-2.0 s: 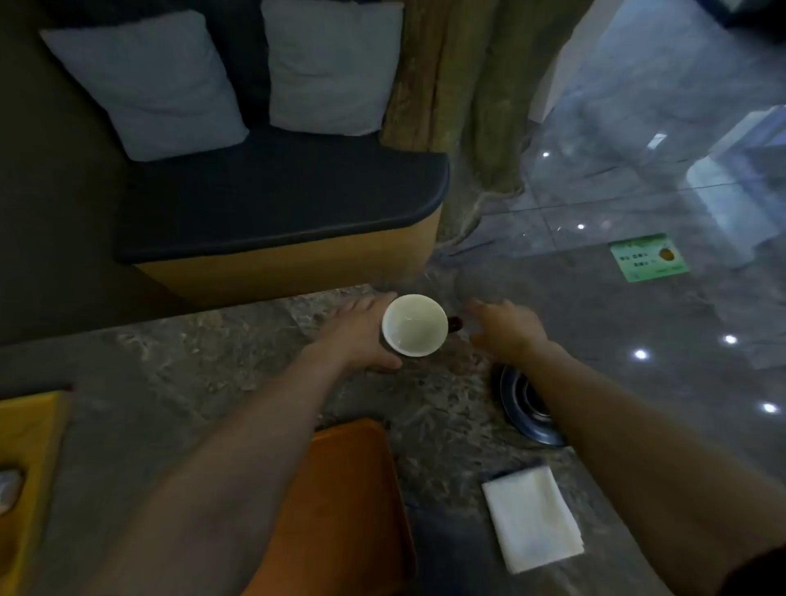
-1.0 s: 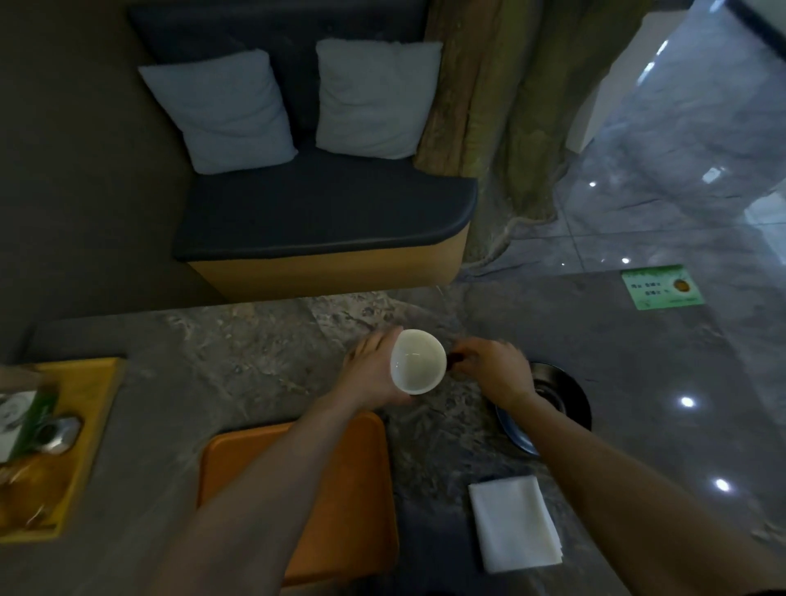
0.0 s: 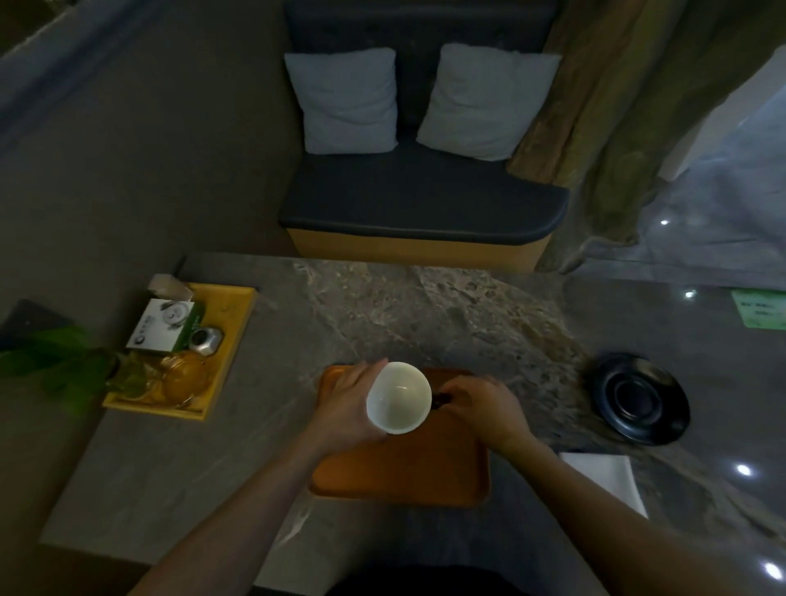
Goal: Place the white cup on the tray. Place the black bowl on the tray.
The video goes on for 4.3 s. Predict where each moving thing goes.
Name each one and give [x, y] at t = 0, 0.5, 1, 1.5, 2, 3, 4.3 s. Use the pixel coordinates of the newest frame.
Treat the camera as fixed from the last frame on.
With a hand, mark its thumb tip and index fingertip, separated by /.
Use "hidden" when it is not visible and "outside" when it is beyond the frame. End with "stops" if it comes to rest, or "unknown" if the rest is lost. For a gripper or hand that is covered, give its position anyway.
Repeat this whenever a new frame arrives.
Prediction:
white cup with dark handle: [399, 398] [342, 396] [337, 390] [336, 385] stops
left hand: [399, 434]/[384, 357] [332, 423]/[342, 356] [318, 402]/[346, 352] [315, 406]/[317, 360] [315, 462]/[306, 438] [493, 554]/[487, 517] [576, 393]/[577, 369]
right hand: [439, 401]/[436, 395] [373, 414]/[371, 408] [357, 421]/[364, 415] [347, 427]/[359, 413] [394, 474]/[408, 465] outside [678, 469]/[699, 432]

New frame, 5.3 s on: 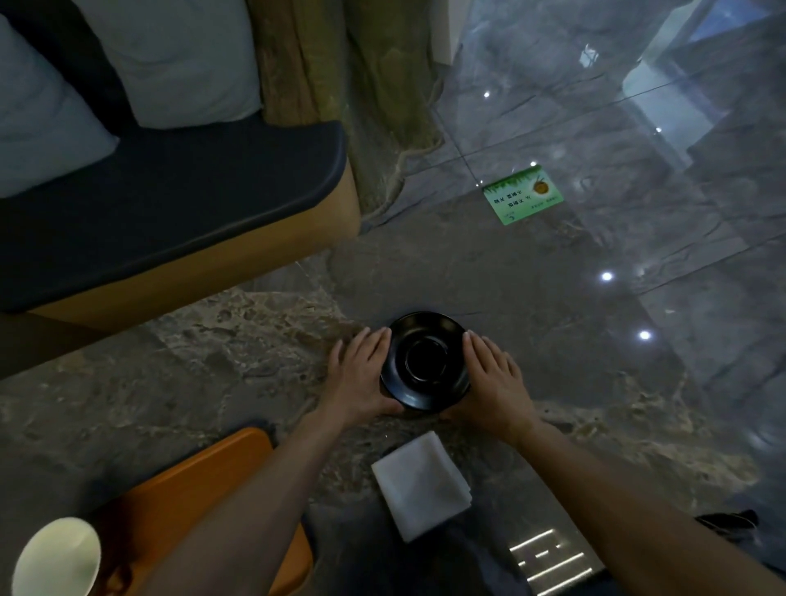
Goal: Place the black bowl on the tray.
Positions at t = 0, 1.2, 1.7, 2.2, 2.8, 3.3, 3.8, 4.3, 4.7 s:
shallow black bowl: [425, 360] [344, 447] [261, 517] [222, 549] [228, 541] [232, 528] stops
left hand: [408, 400]/[385, 328] [346, 510]/[268, 436] [271, 587]/[183, 515] outside/[161, 538] outside/[164, 531] [227, 593]/[168, 520] [229, 589]/[165, 524] outside/[155, 550] outside
right hand: [437, 411]/[467, 334] [381, 509]/[368, 386] [298, 578]/[283, 449] outside/[247, 482] outside/[257, 482] [258, 580]/[263, 473] [259, 581]/[260, 473] [264, 577]/[269, 477] [327, 566]/[324, 508]

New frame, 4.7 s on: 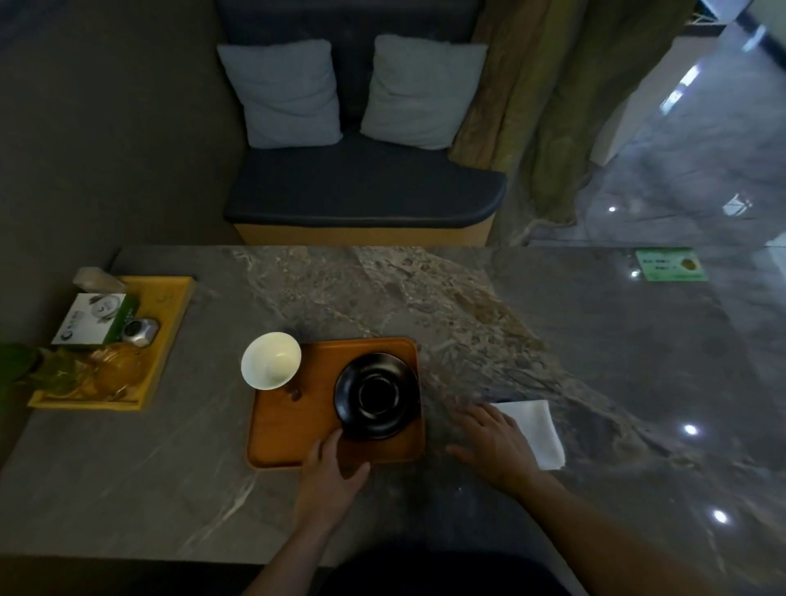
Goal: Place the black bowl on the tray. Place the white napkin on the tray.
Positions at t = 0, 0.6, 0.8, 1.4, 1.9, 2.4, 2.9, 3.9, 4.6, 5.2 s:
folded white napkin: [534, 431] [534, 431] [534, 431] [525, 437] [530, 439] [536, 438] [527, 449] [303, 517] [275, 494] [291, 469]
left hand: [368, 461]/[339, 430] [459, 463]/[444, 447] [479, 456]/[463, 436] [504, 435]/[491, 398] [503, 422]/[497, 402] [512, 425]/[509, 413] [508, 441]/[497, 433] [259, 485]/[273, 487] [242, 461]/[254, 465] [259, 440]/[268, 442]
right hand: [448, 445]/[452, 410] [558, 460]/[551, 440] [565, 455]/[561, 434] [546, 439]/[536, 391] [551, 431]/[546, 403] [553, 433]/[559, 421] [545, 434]/[544, 427] [312, 533]/[327, 473] [313, 445]/[314, 452] [321, 431]/[323, 435]

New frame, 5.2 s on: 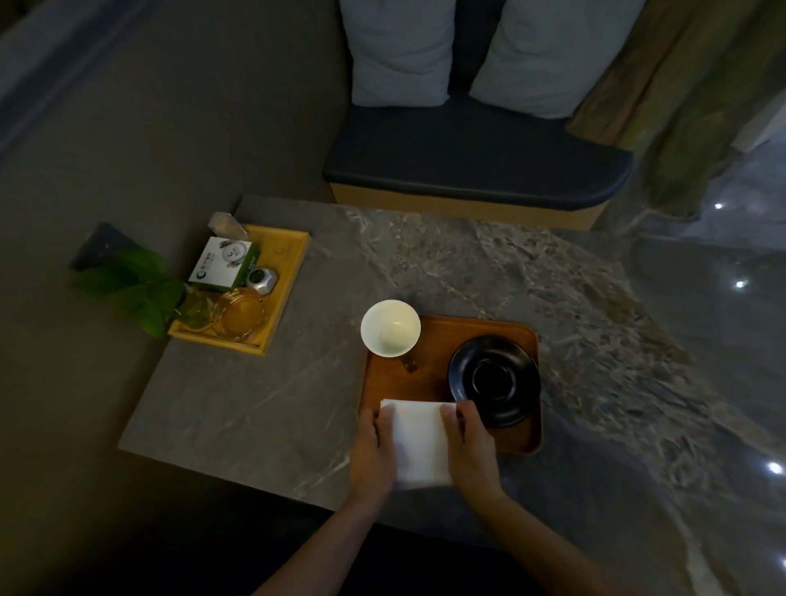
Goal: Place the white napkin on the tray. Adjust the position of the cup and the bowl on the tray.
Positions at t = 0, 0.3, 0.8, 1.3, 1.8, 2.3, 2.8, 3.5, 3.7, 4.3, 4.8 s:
folded white napkin: [420, 442] [403, 427] [392, 409] [397, 399] stops
left hand: [386, 406]/[389, 409] [374, 400]/[373, 392] [372, 411]/[367, 381] [379, 396]/[373, 369] [379, 416]/[377, 378] [373, 422]/[377, 393] [358, 364]/[356, 333] [369, 344]/[385, 296] [371, 345]/[385, 297] [386, 351]/[375, 308] [376, 345]/[382, 298]
right hand: [446, 409]/[446, 413] [426, 407]/[432, 396] [410, 421]/[422, 384] [415, 409]/[434, 372] [405, 420]/[428, 373] [404, 423]/[419, 381] [407, 380]/[421, 356] [379, 354]/[417, 314] [380, 352]/[416, 313] [394, 355]/[412, 300] [386, 353]/[414, 312]

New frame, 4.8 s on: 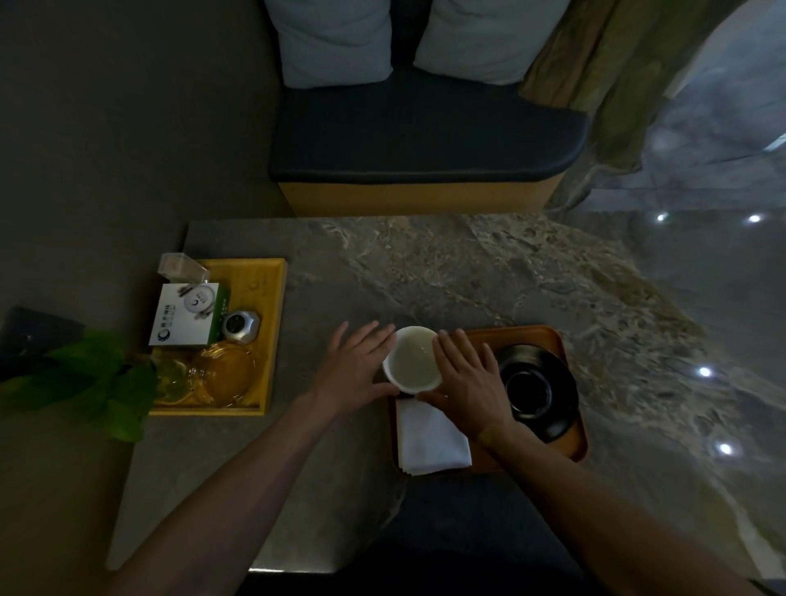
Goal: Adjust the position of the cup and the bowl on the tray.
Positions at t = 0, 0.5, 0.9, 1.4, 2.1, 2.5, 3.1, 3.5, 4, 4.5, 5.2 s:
shallow black bowl: [532, 391] [532, 391] [532, 391] [532, 391] [532, 391] [532, 391] [532, 391] [532, 391] [532, 391] [532, 391] [554, 392]
left hand: [402, 383]/[394, 327] [415, 389]/[391, 343] [404, 390]/[391, 329] [408, 391]/[391, 331] [408, 390]/[393, 331] [415, 390]/[398, 331] [414, 391]/[399, 330] [415, 391]/[399, 329] [444, 426]/[431, 393] [505, 443]/[484, 387] [513, 436]/[486, 376]
right hand: [419, 394]/[435, 338] [431, 392]/[431, 328] [462, 372]/[462, 344] [469, 358]/[460, 347] [469, 358]/[463, 344] [480, 357]/[472, 346] [475, 358]/[468, 344] [472, 360]/[467, 344] [528, 424]/[539, 389] [573, 442]/[587, 368] [566, 430]/[567, 361]

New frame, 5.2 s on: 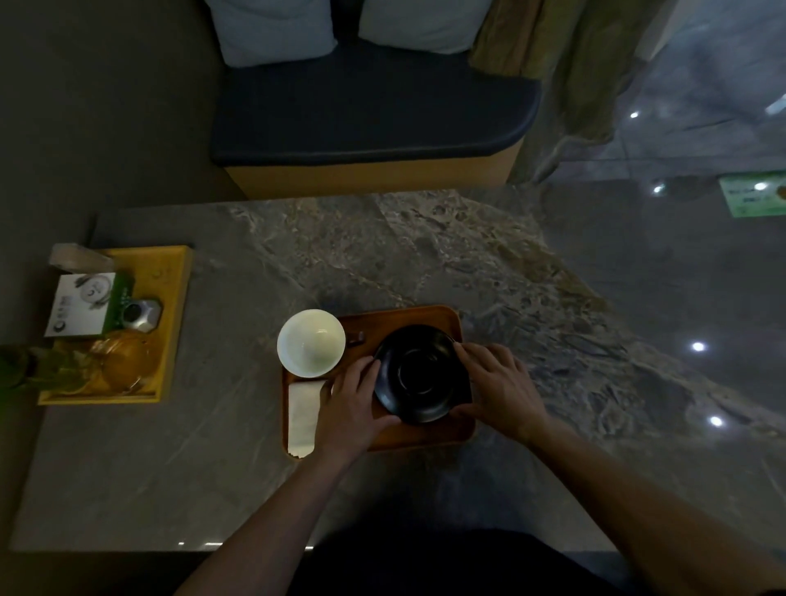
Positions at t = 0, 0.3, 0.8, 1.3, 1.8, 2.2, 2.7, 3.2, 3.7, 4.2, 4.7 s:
shallow black bowl: [419, 374] [420, 374] [416, 375] [410, 378] [408, 377] [407, 376] [407, 377] stops
left hand: [399, 418]/[376, 358] [398, 417]/[376, 357] [394, 418]/[373, 357] [389, 421]/[366, 360] [388, 419]/[364, 367] [381, 416]/[373, 363] [387, 420]/[372, 368] [378, 415]/[367, 368] stops
right hand: [451, 411]/[459, 341] [449, 412]/[457, 342] [446, 414]/[456, 348] [438, 420]/[452, 348] [442, 417]/[447, 340] [433, 421]/[453, 348] [429, 417]/[452, 346] [428, 423]/[452, 354] [432, 420]/[451, 350] stops

